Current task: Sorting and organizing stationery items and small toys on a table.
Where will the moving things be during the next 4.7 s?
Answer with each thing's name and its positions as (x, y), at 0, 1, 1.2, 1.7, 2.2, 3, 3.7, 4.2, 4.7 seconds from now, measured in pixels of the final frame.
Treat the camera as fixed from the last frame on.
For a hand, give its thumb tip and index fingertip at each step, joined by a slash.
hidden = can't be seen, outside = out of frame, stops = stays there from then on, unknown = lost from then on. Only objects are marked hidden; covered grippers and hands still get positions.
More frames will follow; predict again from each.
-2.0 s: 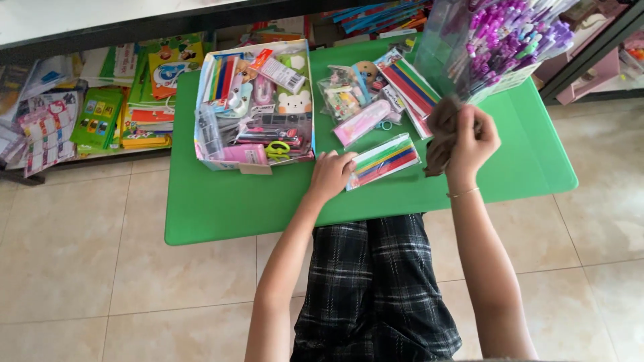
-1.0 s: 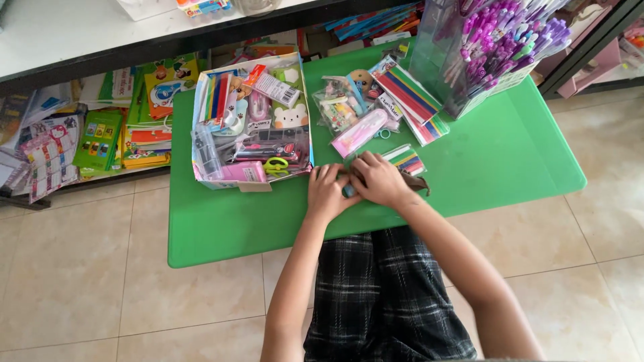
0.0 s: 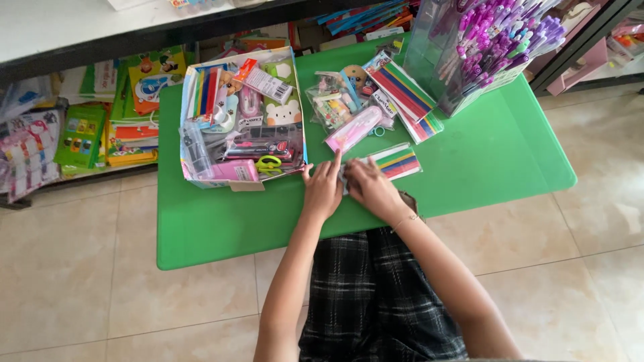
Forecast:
brown cloth: (406, 200) (427, 200) (400, 201) (411, 200) (447, 210) (446, 217) (445, 213) (445, 201) (395, 179)
flat pack of colored sticks: (390, 164) (371, 170) (387, 165) (385, 166) (376, 168) stops
left hand: (339, 180)/(338, 149) (335, 176)/(328, 145) (338, 178)/(322, 143) (329, 177)/(326, 146) (344, 179)/(345, 172) (347, 174)/(345, 173) (346, 174)/(345, 165) (338, 173)/(342, 164) (359, 182)/(342, 163)
right hand: (355, 182)/(355, 165) (378, 163)/(382, 153) (346, 180)/(348, 165) (350, 188)/(350, 171) (387, 175)/(393, 164) (401, 168)/(415, 160) (399, 166)/(405, 153) (390, 163)/(397, 154) (396, 169)/(396, 165)

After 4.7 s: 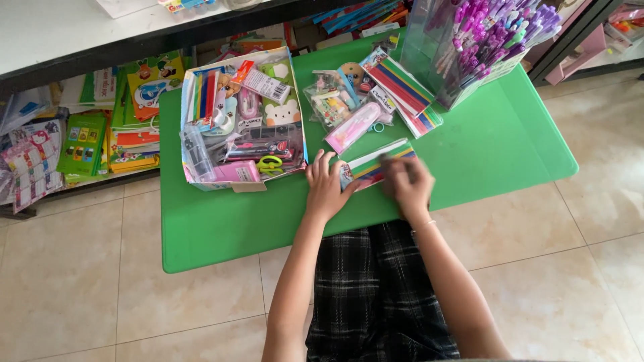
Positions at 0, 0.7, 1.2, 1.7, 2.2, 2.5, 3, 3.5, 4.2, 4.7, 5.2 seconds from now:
brown cloth: (395, 177) (422, 189) (427, 202) (428, 190) (416, 187) (385, 193) (417, 182) (414, 183) (388, 212) (391, 179) (416, 210)
flat pack of colored sticks: (376, 166) (378, 169) (362, 143) (358, 149) (382, 190) (370, 163) (371, 158) (388, 152) (384, 155) (391, 153) (379, 157)
left hand: (359, 181)/(342, 163) (354, 181)/(348, 159) (372, 197)/(383, 178) (397, 208)/(397, 188) (372, 233)/(375, 225) (345, 180)/(344, 164) (372, 177)/(338, 150) (359, 183)/(341, 156) (345, 168)/(344, 158) (347, 169)/(345, 158) (348, 171)/(347, 163)
right hand: (396, 167)/(396, 163) (416, 162)/(412, 155) (377, 209)/(375, 198) (439, 158)/(436, 154) (426, 157)/(425, 151) (364, 179)/(361, 154) (368, 149)/(373, 142) (358, 161)/(358, 154) (360, 158)/(361, 153) (355, 150)/(355, 147) (406, 155)/(403, 152)

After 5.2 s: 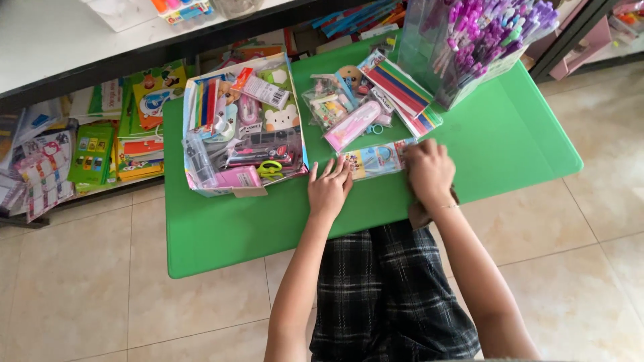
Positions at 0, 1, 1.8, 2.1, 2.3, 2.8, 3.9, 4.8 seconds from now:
brown cloth: (419, 211) (428, 213) (427, 211) (409, 181) (371, 189) (382, 191) (418, 191) (405, 218)
flat pack of colored sticks: (380, 159) (380, 159) (380, 161) (395, 157) (393, 156) (390, 151) (379, 155) (377, 155)
right hand: (407, 156)/(404, 153) (421, 157)/(423, 155) (404, 148)/(408, 148) (358, 155)/(360, 155) (342, 161)/(338, 155) (340, 161)/(337, 157) (361, 181)/(355, 171) (366, 170)/(360, 162)

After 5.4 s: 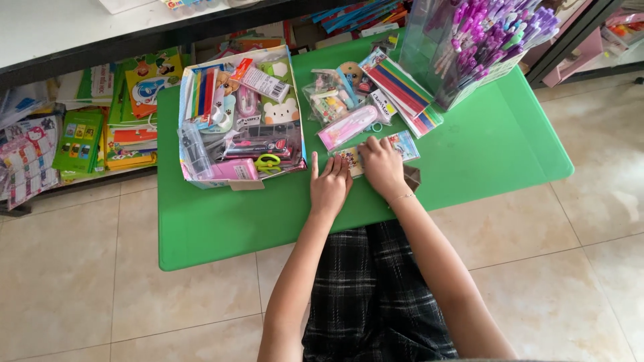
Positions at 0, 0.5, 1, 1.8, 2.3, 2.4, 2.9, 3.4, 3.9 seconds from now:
brown cloth: (411, 178) (440, 209) (466, 183) (451, 169) (451, 169) (451, 169) (451, 169) (451, 169) (438, 171)
flat pack of colored sticks: (382, 151) (371, 155) (373, 205) (410, 108) stops
pink stationery pack with red header and barcode: (260, 79) (260, 79) (260, 79) (260, 79) (260, 79) (260, 79) (250, 78) (288, 114) (362, 158)
left hand: (346, 170)/(342, 161) (346, 175)/(350, 159) (351, 231)/(343, 216) (390, 154)/(385, 138) (281, 127)/(274, 115) (282, 126)/(278, 119) (271, 118)/(271, 118) (282, 124)/(273, 110) (355, 152)/(354, 142)
right hand: (363, 154)/(362, 148) (393, 173)/(387, 166) (412, 157)/(429, 135) (406, 155)/(427, 124) (290, 131)/(291, 108) (278, 120)/(280, 95) (267, 95)/(277, 87) (326, 121)/(316, 126) (413, 166)/(436, 131)

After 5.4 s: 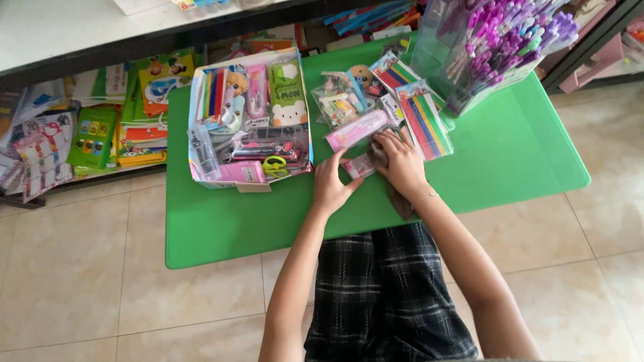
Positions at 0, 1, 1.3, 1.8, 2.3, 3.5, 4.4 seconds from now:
brown cloth: (394, 186) (382, 167) (402, 179) (397, 171) (371, 160) (367, 172) (411, 190)
pink stationery pack with red header and barcode: (362, 165) (368, 157) (370, 159) (367, 158) (356, 163) (352, 168) (387, 159)
left hand: (361, 180)/(344, 146) (359, 182)/(344, 148) (362, 182)/(345, 148) (342, 168)/(340, 142) (355, 171)/(351, 154) (350, 176)/(342, 145) (368, 174)/(367, 155)
right hand: (375, 169)/(372, 139) (377, 169)/(368, 156) (396, 153)/(391, 136) (389, 142)/(392, 121) (379, 156)/(378, 145) (367, 170)/(370, 157) (422, 164)/(405, 141)

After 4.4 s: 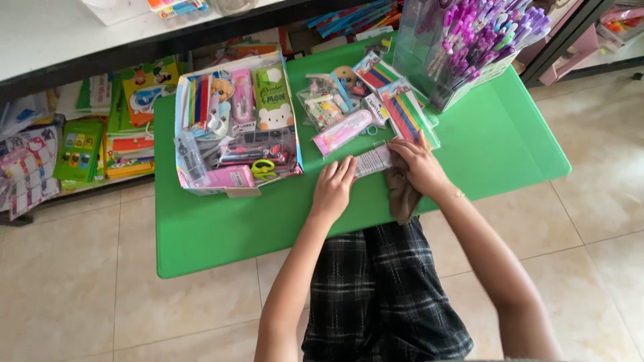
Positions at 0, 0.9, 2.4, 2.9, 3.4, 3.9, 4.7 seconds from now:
brown cloth: (401, 190) (395, 180) (376, 177) (393, 169) (403, 190) (381, 181) (387, 189)
pink stationery pack with red header and barcode: (373, 160) (364, 162) (355, 168) (364, 140) (355, 156) (365, 149) (350, 161)
left hand: (355, 176)/(353, 157) (352, 176)/(344, 157) (343, 171)/(343, 169) (341, 175)/(330, 149) (346, 176)/(336, 156) (337, 181)/(327, 143) (345, 180)/(322, 141)
right hand: (408, 164)/(390, 141) (375, 163)/(368, 147) (368, 173)/(364, 158) (359, 179)/(339, 158) (374, 157)/(364, 138) (348, 182)/(334, 164) (374, 166)/(356, 152)

